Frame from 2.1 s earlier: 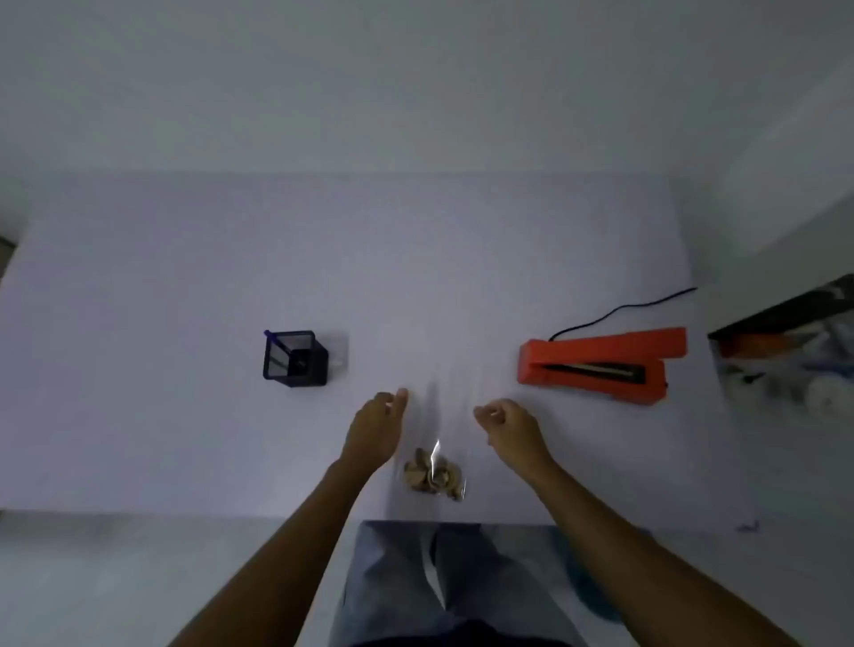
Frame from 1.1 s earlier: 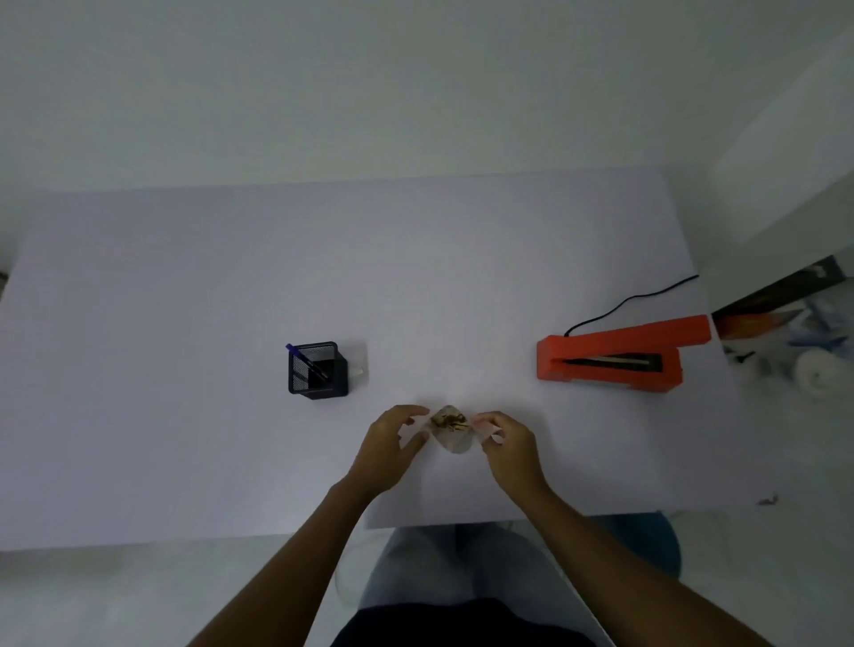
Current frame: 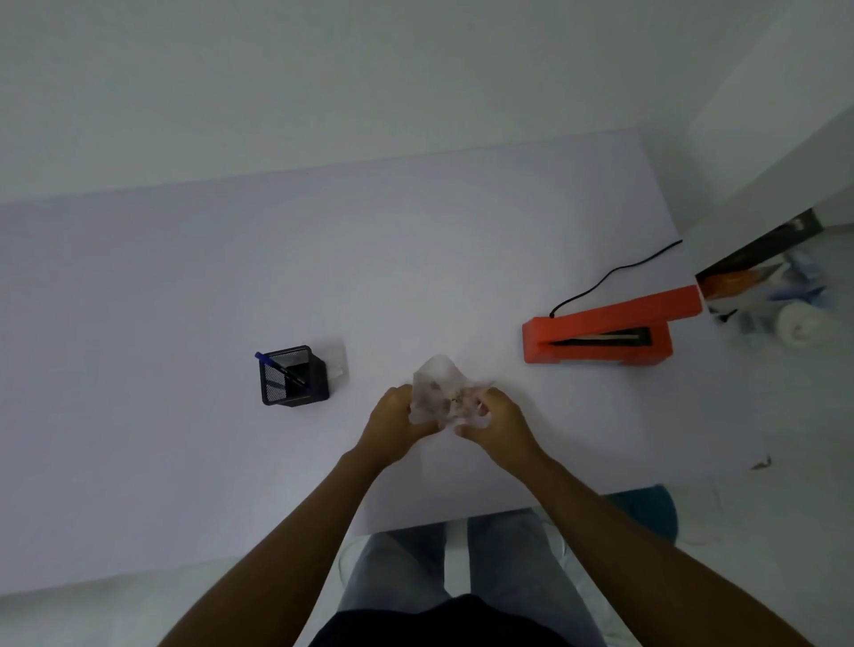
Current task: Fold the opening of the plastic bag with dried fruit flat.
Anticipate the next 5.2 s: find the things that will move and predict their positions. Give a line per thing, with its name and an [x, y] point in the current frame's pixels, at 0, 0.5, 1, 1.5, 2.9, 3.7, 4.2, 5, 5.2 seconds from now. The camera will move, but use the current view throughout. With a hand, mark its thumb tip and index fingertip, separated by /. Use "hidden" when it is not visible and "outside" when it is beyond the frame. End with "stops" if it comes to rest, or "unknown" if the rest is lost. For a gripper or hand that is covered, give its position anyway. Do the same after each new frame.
clear plastic bag of dried fruit: [447, 396] [448, 389] [449, 385] [448, 399] [451, 419] [461, 412] [454, 410] [457, 422] [453, 413]
left hand: [446, 418]/[436, 396] [441, 408]/[442, 401] [434, 400]/[437, 399] [425, 411]/[430, 411] [427, 416]/[413, 421] [487, 462]/[458, 421] [497, 478]/[470, 417] [499, 480]/[470, 420] [498, 487]/[470, 421]
right hand: [455, 427]/[465, 407] [458, 412]/[458, 401] [472, 408]/[469, 399] [476, 414]/[475, 414] [473, 430]/[492, 452] [491, 391]/[480, 414] [464, 365]/[452, 382] [441, 386]/[436, 401] [435, 339]/[430, 357]

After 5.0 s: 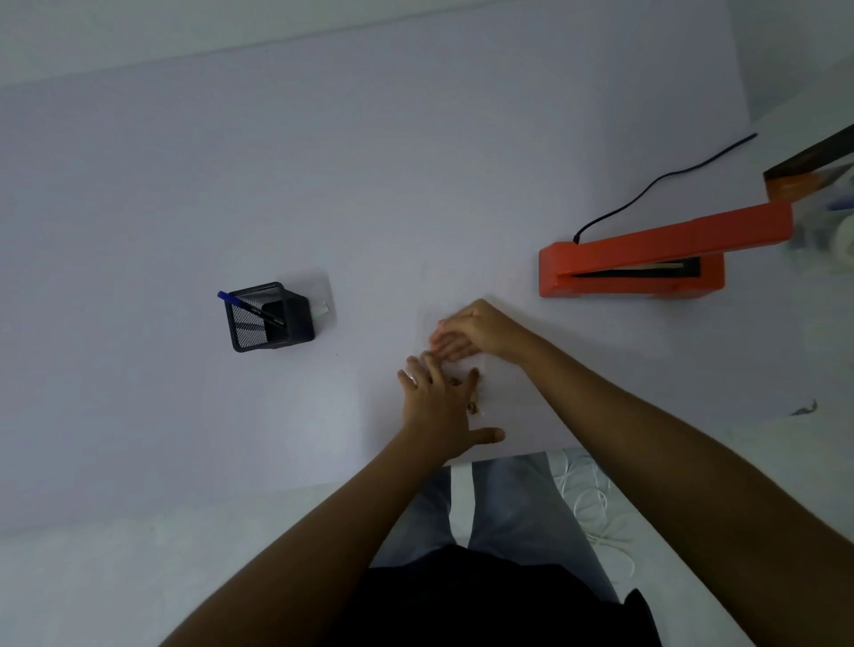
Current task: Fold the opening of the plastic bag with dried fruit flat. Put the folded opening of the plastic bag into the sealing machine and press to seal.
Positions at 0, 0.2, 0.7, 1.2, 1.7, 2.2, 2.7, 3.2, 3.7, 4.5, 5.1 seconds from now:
clear plastic bag of dried fruit: [456, 365] [452, 355] [451, 352] [453, 347] [452, 348] [449, 349] [446, 351] [449, 346] [451, 347] [448, 365] [510, 348]
left hand: [502, 430]/[472, 362] [501, 438]/[472, 364] [504, 440]/[473, 363] [503, 442]/[474, 361] [504, 438]/[471, 359] [502, 441]/[472, 361] [503, 440]/[473, 362] [502, 441]/[471, 362] [502, 440]/[473, 364] [447, 351]/[407, 325] [486, 319]/[492, 323]
right hand: [439, 326]/[433, 342] [431, 270]/[426, 291] [440, 276]/[423, 294] [446, 234]/[431, 259] [467, 324]/[448, 346] [485, 230]/[465, 246] [423, 299]/[411, 321] [467, 231]/[450, 245] [473, 319]/[495, 291] [470, 325]/[471, 321] [530, 345]/[525, 342]

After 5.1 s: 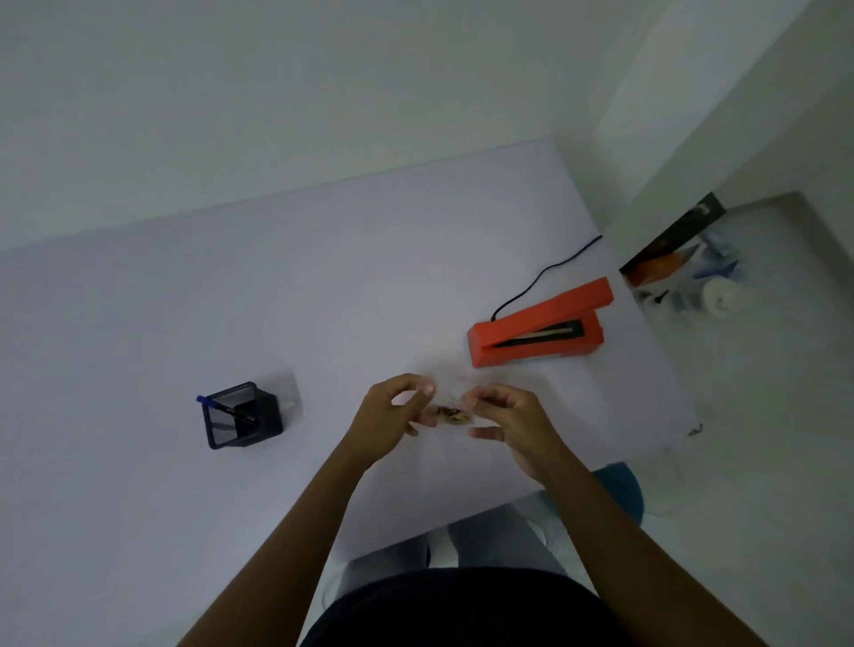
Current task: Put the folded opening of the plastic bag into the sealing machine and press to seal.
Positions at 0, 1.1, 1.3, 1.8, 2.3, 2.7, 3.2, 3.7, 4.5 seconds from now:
clear plastic bag of dried fruit: [452, 407] [576, 374] [576, 369] [562, 365] [548, 361] stops
left hand: [429, 385]/[435, 389] [547, 369]/[551, 392] [548, 365]/[553, 386] [542, 363]/[547, 370] [523, 349]/[525, 359] [520, 344]/[526, 353] [519, 345]/[524, 362] stops
right hand: [468, 402]/[464, 402] [588, 379]/[576, 381] [589, 376]/[578, 380] [584, 362]/[573, 370] [568, 350]/[564, 356] [563, 348]/[559, 356] [567, 349]/[564, 356] stops

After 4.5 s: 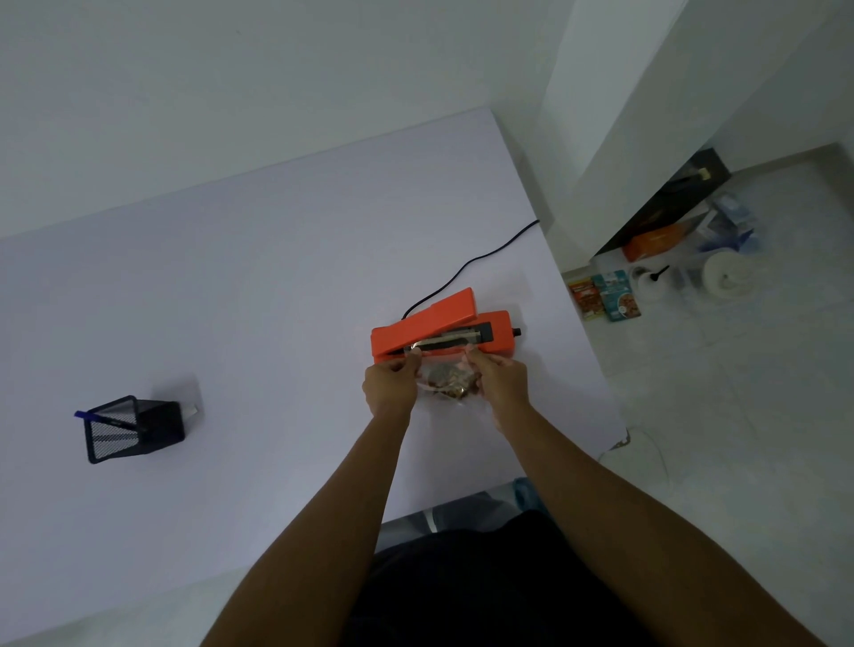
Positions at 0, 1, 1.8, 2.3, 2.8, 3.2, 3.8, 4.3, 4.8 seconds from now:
right hand: [469, 351]/[466, 359] [469, 351]/[468, 359] [469, 349]/[467, 360] [482, 344]/[477, 367] [466, 296]/[475, 305] [503, 314]/[507, 322] [506, 326]/[520, 331] stops

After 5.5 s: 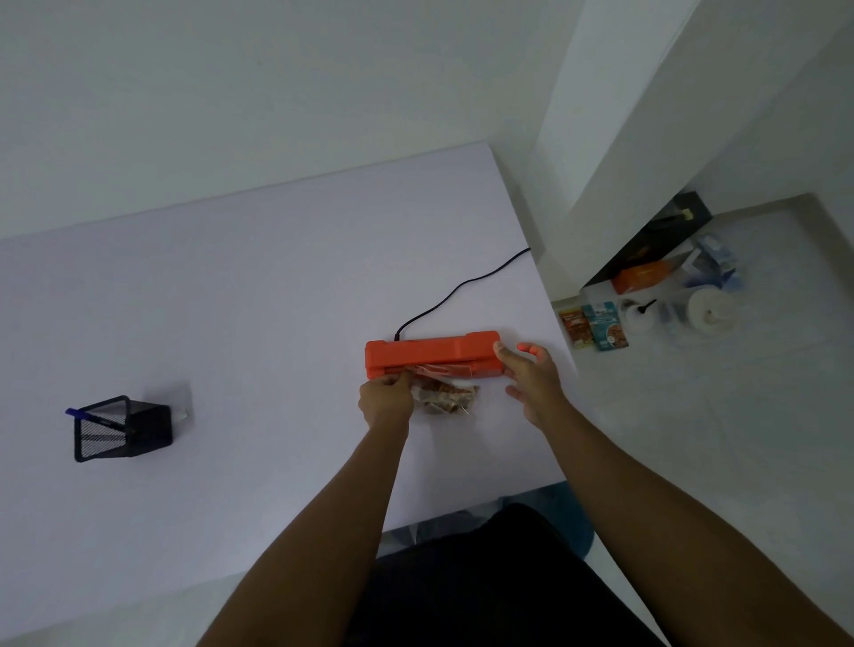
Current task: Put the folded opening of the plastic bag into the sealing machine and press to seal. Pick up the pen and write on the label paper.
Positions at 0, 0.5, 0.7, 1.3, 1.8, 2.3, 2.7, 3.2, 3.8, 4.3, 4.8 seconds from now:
clear plastic bag of dried fruit: [444, 394] [443, 387] [442, 391] [451, 385] [463, 376] [393, 409] [243, 463] [229, 444] [85, 467] stops
orange heat sealer: [434, 355] [428, 346] [411, 352] [429, 349] stops
blue marker pen: [97, 420] [97, 420] [97, 420] [97, 420] [97, 420] [97, 420] [97, 420] [97, 420] [97, 420] [99, 412] [148, 423]
black mesh pen holder: [123, 428] [123, 428] [123, 428] [123, 428] [123, 428] [123, 428] [123, 428] [123, 428] [123, 428] [117, 431] [86, 438]
left hand: [408, 370]/[411, 385] [410, 365]/[410, 377] [408, 367]/[407, 378] [403, 368]/[412, 385] [440, 348]/[447, 356] [360, 387]/[378, 394] [235, 421]/[252, 425] [253, 443]/[250, 430] [52, 432]/[49, 431] [79, 448]/[88, 461] [37, 460]/[49, 469]
right hand: [496, 343]/[513, 346] [451, 317]/[458, 309] [408, 329]/[397, 311] [483, 369]/[492, 339] [483, 368]/[493, 340] [453, 423]/[435, 393] [321, 443]/[315, 450] [309, 414]/[308, 423] [122, 414]/[105, 417] [119, 435]/[116, 440] [118, 413]/[118, 423]

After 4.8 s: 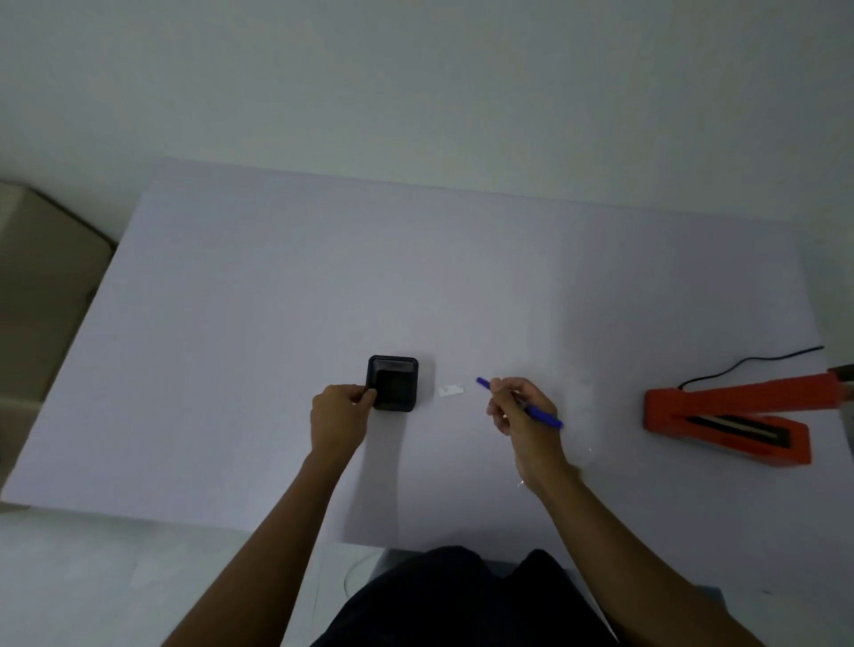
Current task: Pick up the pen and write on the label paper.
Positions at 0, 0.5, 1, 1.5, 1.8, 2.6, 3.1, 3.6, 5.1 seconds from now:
blue marker pen: [523, 404] [516, 393] [589, 395] [520, 426] [523, 423] [527, 419] [498, 422] [497, 417] [484, 412]
blue pen cap: [483, 383] hidden hidden hidden hidden [374, 378] stops
small white label paper: [451, 390] [451, 390] [451, 390] [451, 390] [451, 390] [457, 406] [461, 416] [466, 417] hidden
left hand: [371, 391]/[371, 401] [477, 422]/[462, 436] [391, 426]/[404, 443] [384, 430]/[380, 440] [398, 441]/[385, 430] [446, 423]/[450, 394] [444, 427]/[445, 416] [450, 420]/[449, 418] [449, 448]/[452, 425]
right hand: [495, 385]/[492, 394] [490, 383]/[495, 405] [570, 380]/[579, 395] [503, 412]/[503, 430] [508, 409]/[503, 429] [514, 403]/[501, 419] [482, 402]/[476, 400] [477, 397]/[471, 399] [463, 402]/[459, 417]

